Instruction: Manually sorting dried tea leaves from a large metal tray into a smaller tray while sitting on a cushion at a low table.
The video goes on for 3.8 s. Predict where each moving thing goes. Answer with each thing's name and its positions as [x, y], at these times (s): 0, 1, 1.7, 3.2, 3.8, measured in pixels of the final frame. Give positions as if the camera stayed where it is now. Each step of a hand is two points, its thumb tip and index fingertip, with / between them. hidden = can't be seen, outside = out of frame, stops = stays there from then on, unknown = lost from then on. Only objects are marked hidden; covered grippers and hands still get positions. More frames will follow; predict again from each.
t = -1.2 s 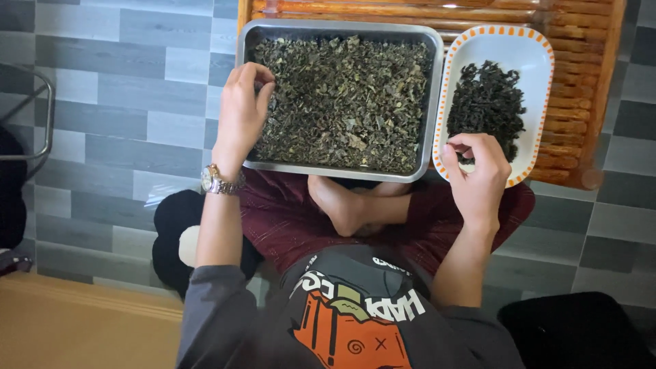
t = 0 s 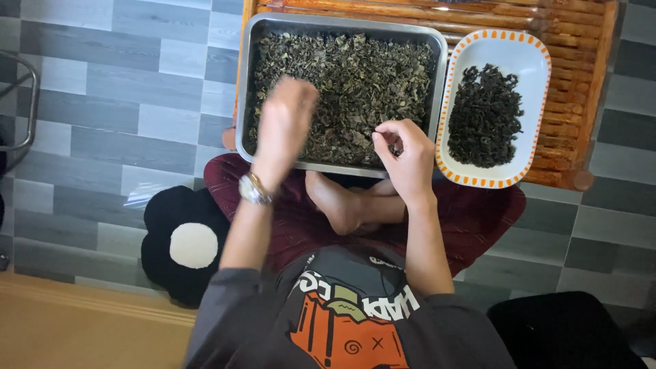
small dark dried tea leaf: hidden [350, 100] [376, 129] [392, 139] [482, 134]
left hand: [310, 95]/[314, 94] [345, 102]/[351, 95] [370, 127]/[368, 123] [387, 143]/[391, 133] [367, 159]/[370, 149]
right hand: [377, 131]/[378, 132] [389, 133]/[391, 131] [379, 131]/[379, 124] [398, 140]/[398, 141] [489, 133]/[483, 135]

